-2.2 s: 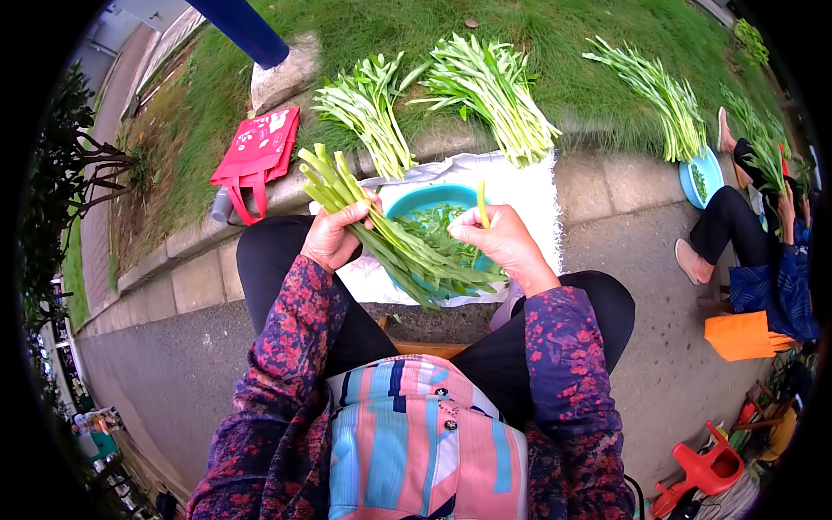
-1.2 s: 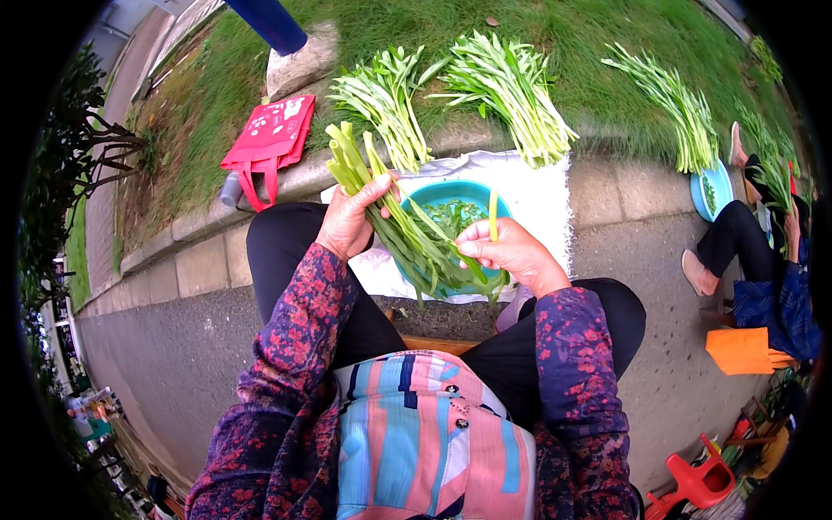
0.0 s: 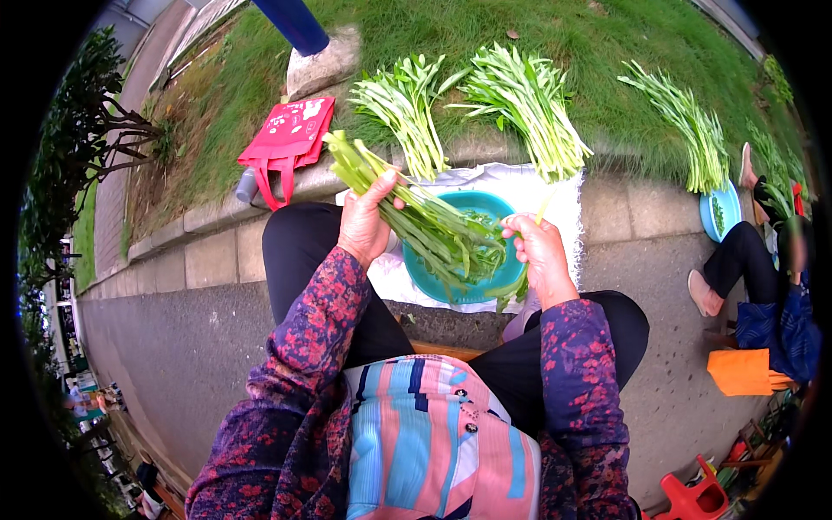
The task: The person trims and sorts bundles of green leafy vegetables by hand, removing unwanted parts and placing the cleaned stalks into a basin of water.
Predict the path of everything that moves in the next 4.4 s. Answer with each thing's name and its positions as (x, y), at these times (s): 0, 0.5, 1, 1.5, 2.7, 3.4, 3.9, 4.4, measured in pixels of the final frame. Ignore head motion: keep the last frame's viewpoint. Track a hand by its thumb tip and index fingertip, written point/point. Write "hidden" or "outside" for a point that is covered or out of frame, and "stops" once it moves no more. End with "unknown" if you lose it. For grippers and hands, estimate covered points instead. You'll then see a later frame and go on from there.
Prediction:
bunch of leafy green stalks: (416, 216) (391, 211) (415, 223) (413, 225) (405, 219) (447, 240) (453, 246) (445, 249)
single leafy green stalk: (530, 244) (526, 239) (506, 243) (500, 246) (516, 250) (481, 234) (493, 235) (506, 243)
left hand: (391, 174)/(395, 170) (364, 164)/(369, 160) (411, 181)/(411, 176) (412, 186)/(414, 181) (399, 182)/(402, 180) (474, 226)/(473, 202) (480, 224)/(481, 213) (462, 217)/(476, 205)
right hand: (512, 222)/(508, 226) (499, 231)/(498, 225) (475, 242)/(473, 234) (473, 246)/(474, 246) (497, 211)/(490, 215) (484, 206)/(465, 198) (503, 204)/(488, 202) (526, 194)/(501, 192)

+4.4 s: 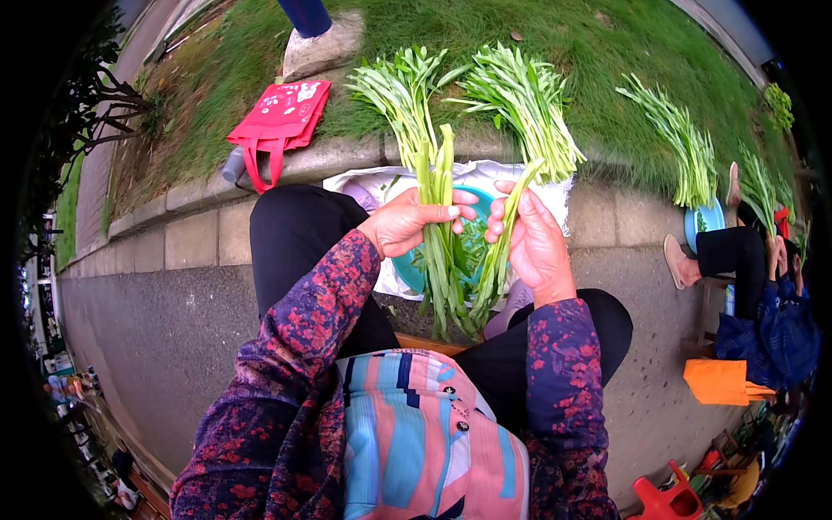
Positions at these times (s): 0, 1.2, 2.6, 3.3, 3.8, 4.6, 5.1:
bunch of leafy green stalks: (439, 240) (458, 247) (473, 227) (491, 232) (484, 232) (489, 232) (514, 199)
left hand: (460, 210)/(473, 200) (481, 246)/(491, 235) (488, 205)/(472, 181) (501, 181)/(510, 204) (492, 183)/(497, 193) (486, 173)/(487, 168) (411, 175)/(411, 180)
right hand: (526, 192)/(500, 188) (479, 209)/(474, 200) (523, 196)/(513, 199) (509, 196)/(504, 195) (524, 192)/(511, 191) (544, 191)/(528, 188) (611, 199)/(598, 187)

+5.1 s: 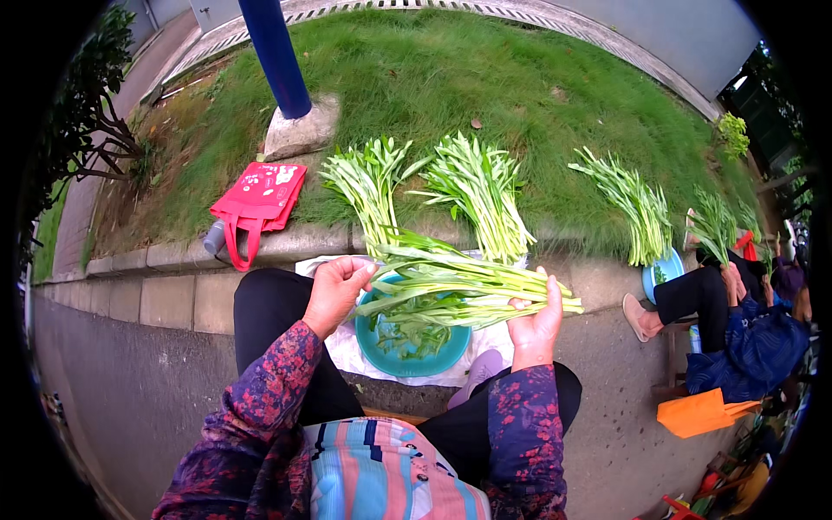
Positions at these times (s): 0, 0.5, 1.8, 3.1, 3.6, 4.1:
bunch of leafy green stalks: (465, 286) (480, 276) (475, 282) (471, 290) (470, 302) (471, 295)
left hand: (374, 268)/(374, 272) (390, 302)/(389, 300) (410, 301)/(420, 290) (413, 311)/(416, 316) (410, 328)/(410, 329) (400, 311)/(403, 313)
right hand: (553, 277)/(541, 268) (576, 286)/(566, 273) (582, 283)/(568, 269) (575, 276)/(563, 264) stops

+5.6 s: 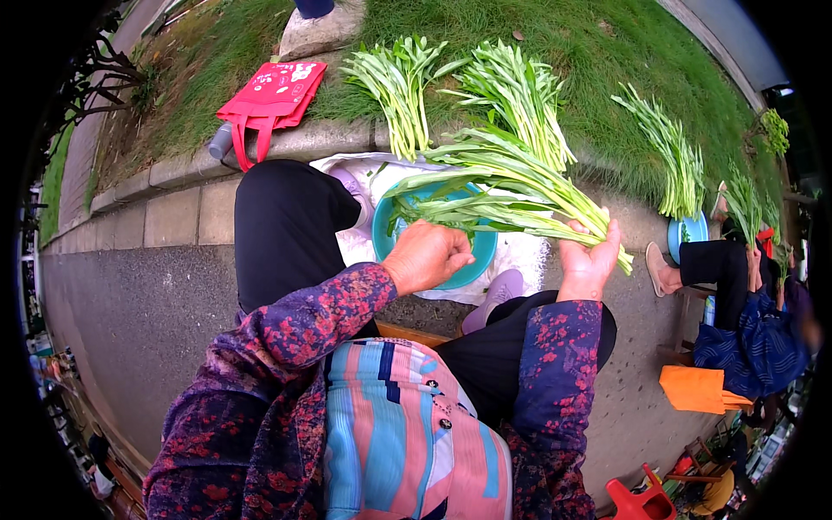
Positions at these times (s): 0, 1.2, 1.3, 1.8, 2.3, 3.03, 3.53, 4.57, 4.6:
bunch of leafy green stalks: (516, 192) (498, 190) (498, 190) (506, 182) (511, 183) (498, 189) (496, 189) (502, 202) (501, 201)
left hand: (458, 257)/(462, 252) (512, 262)/(506, 264) (513, 260)/(509, 261) (498, 254)/(496, 254) (448, 269)/(453, 253) (443, 211)/(453, 196) (447, 236)/(448, 227) (445, 233)/(446, 236) (445, 234)/(446, 235)
right hand: (616, 221)/(605, 205) (592, 205)/(579, 190) (593, 205)/(581, 190) (606, 210)/(594, 194) (612, 213)/(601, 199) (596, 207)/(584, 193) stops

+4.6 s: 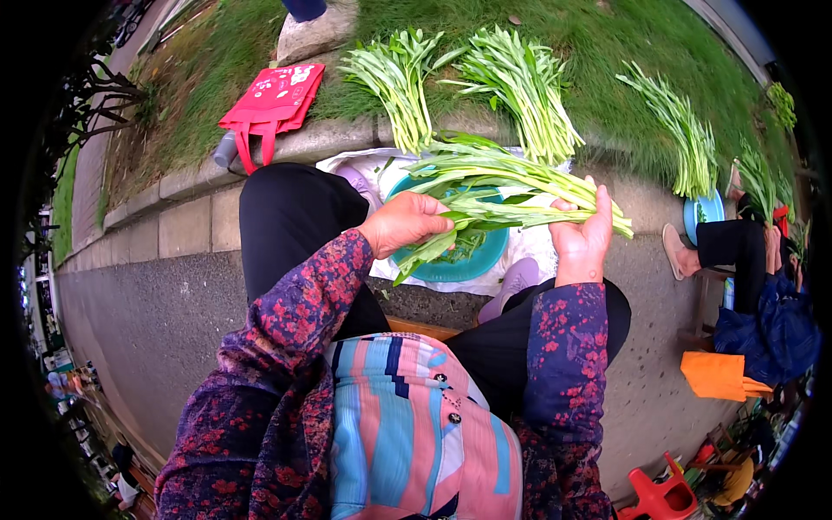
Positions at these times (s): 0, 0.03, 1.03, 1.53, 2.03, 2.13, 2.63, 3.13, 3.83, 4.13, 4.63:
bunch of leafy green stalks: (510, 190) (508, 189) (523, 152) (513, 151) (504, 159) (505, 160) (502, 164) (493, 171) (489, 175) (490, 182) (484, 184)
left hand: (451, 225)/(453, 229) (451, 226)/(453, 228) (469, 274)/(497, 257) (486, 252)/(482, 196) (481, 239)/(489, 203) (483, 246)/(493, 207) (485, 215)/(475, 214) (468, 204)/(473, 194) (460, 206)/(468, 186) (458, 208)/(473, 195) (463, 212)/(473, 198)
right hand: (602, 185)/(587, 176) (603, 185)/(587, 176) (633, 199)/(623, 181) (635, 195)/(625, 178) (631, 186)/(617, 168) (631, 186)/(618, 168) (628, 183)/(613, 168) (611, 178)/(595, 161) (604, 175)/(587, 160) (598, 171)/(580, 161) (593, 173)/(575, 161)

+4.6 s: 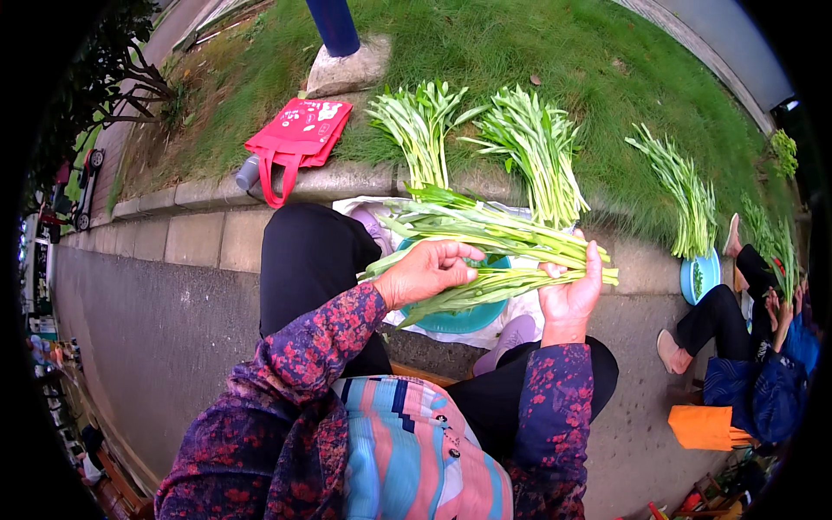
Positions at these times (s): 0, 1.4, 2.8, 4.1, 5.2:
bunch of leafy green stalks: (494, 248) (491, 232) (512, 229) (511, 248) (514, 246)
left hand: (474, 275)/(483, 261) (474, 278)/(475, 280) (453, 286)/(453, 276) (462, 264)/(470, 239) (476, 291)/(481, 264)
right hand: (594, 244)/(579, 233) (591, 244)/(576, 230) (628, 256)/(618, 241) stops

